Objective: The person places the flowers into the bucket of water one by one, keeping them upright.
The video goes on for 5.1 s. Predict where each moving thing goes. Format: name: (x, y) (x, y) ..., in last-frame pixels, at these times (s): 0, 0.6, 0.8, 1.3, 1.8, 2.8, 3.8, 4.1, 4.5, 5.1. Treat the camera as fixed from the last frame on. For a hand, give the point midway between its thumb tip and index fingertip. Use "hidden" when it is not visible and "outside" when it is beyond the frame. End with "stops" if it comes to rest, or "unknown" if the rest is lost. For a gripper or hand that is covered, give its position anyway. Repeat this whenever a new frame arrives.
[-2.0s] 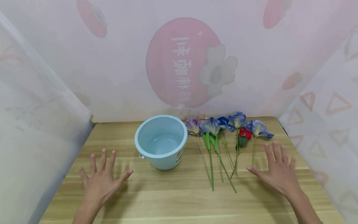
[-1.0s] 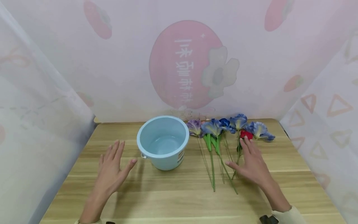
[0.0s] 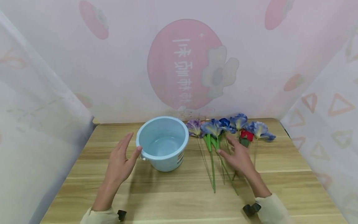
blue iris flower: (214, 130) (214, 130) (214, 130) (214, 130) (220, 126) (212, 106) (183, 88) (170, 83) (156, 89) (146, 105)
right hand: (215, 143) (213, 142) (213, 143) (211, 144) (214, 141) (204, 126) (176, 110) (165, 106) (154, 109) (147, 123)

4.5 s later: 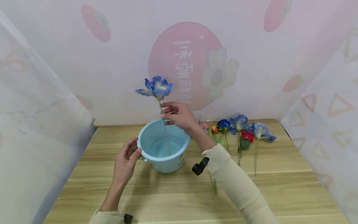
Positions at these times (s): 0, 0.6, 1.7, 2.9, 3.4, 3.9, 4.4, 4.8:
blue iris flower: (157, 90) (147, 106) (144, 115) stops
right hand: (155, 111) (148, 124) (147, 133) (153, 131) (169, 125) (193, 125) (207, 134) (206, 139)

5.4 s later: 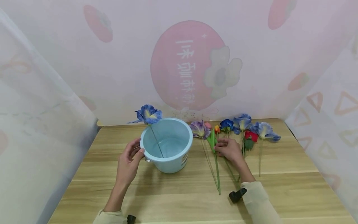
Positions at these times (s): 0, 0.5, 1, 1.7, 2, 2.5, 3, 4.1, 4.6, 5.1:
pink tulip: (213, 144) (212, 143) (216, 137) (213, 128) (207, 118) (199, 105) (191, 94) (173, 102) (166, 114) (161, 120)
right hand: (208, 143) (207, 145) (210, 139) (208, 129) (202, 120) (194, 108) (184, 99) (167, 106) (161, 119) (156, 124)

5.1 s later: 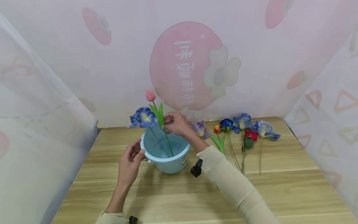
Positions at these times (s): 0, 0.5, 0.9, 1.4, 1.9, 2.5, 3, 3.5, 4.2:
right hand: (156, 124) (156, 126) (158, 124) (171, 120) (192, 119) (210, 129) (215, 134) (222, 137) (224, 140)

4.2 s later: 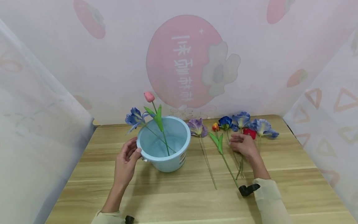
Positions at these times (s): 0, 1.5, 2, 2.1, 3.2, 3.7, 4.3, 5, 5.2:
dark blue rose: (225, 123) (224, 108) (214, 92) (213, 88) (190, 69) (175, 81) (167, 93) (163, 100) (161, 103)
right hand: (222, 139) (218, 131) (206, 120) (205, 117) (179, 101) (166, 108) (161, 119) (159, 125) (159, 125)

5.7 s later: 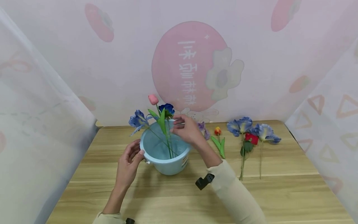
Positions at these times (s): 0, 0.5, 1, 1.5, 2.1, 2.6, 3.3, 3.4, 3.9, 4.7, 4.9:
orange tulip: (222, 149) (222, 149) (222, 149) (222, 149) (222, 149) (220, 146) (220, 141) (220, 140) (218, 137) (213, 126) (211, 119)
right hand: (166, 124) (195, 122) (210, 129) (215, 138) (215, 145) (215, 148) (214, 143) (214, 142) (213, 138) (209, 127) (207, 120)

